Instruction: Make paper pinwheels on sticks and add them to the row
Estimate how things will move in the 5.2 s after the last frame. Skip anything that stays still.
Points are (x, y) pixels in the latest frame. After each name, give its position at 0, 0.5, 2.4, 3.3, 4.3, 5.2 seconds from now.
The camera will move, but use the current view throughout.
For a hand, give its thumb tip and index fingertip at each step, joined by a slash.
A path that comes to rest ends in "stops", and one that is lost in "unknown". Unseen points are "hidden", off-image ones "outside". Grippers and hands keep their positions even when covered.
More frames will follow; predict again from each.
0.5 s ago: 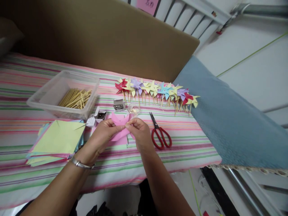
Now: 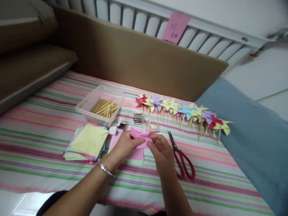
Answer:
pink paper pinwheel: (142, 137) (144, 136) (101, 133) (156, 158) (151, 145) (150, 145)
wooden stick: hidden hidden hidden (158, 140) (151, 140) (150, 140)
left hand: (148, 139)/(142, 142) (142, 135)/(141, 136) (100, 129)/(106, 126) (158, 157)/(158, 158) (147, 143)/(150, 142) (145, 141)/(148, 141)
right hand: (148, 142)/(149, 139) (154, 135)/(154, 134) (93, 94)/(97, 96) (157, 134)/(155, 133) (150, 140)/(150, 138) (150, 143)/(151, 140)

